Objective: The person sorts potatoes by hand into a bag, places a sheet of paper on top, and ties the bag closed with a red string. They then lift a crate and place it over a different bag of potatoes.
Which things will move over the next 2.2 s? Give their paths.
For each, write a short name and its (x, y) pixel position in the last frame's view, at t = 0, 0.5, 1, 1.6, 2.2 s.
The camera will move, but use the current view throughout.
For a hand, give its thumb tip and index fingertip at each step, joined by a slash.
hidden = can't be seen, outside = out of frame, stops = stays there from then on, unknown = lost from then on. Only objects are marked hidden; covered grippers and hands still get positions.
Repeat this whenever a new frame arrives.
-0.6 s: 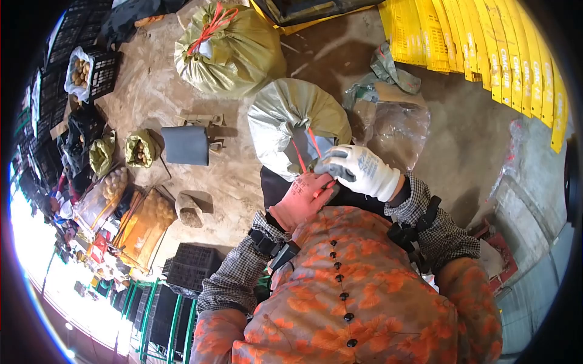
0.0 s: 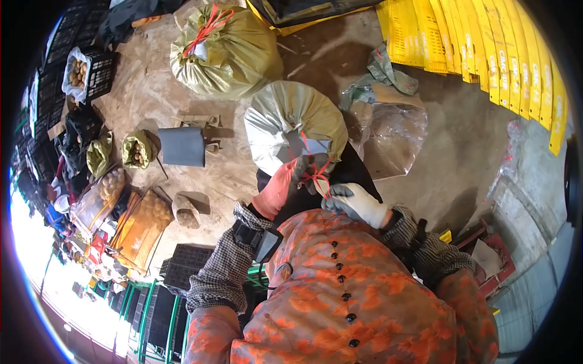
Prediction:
red string: (317, 176) (303, 151) (316, 138) (305, 150) (304, 138)
pale green woven sack: (295, 125) (294, 123) (294, 127) (283, 131) (289, 126)
left hand: (301, 163)/(317, 156) (320, 201)/(326, 188) (267, 167)/(276, 164) (284, 162)/(299, 172) (256, 151)/(259, 163)
right hand: (328, 194)/(326, 196) (322, 176)/(309, 162) (355, 113)/(350, 112) (349, 141)/(341, 149) (355, 95)/(349, 99)

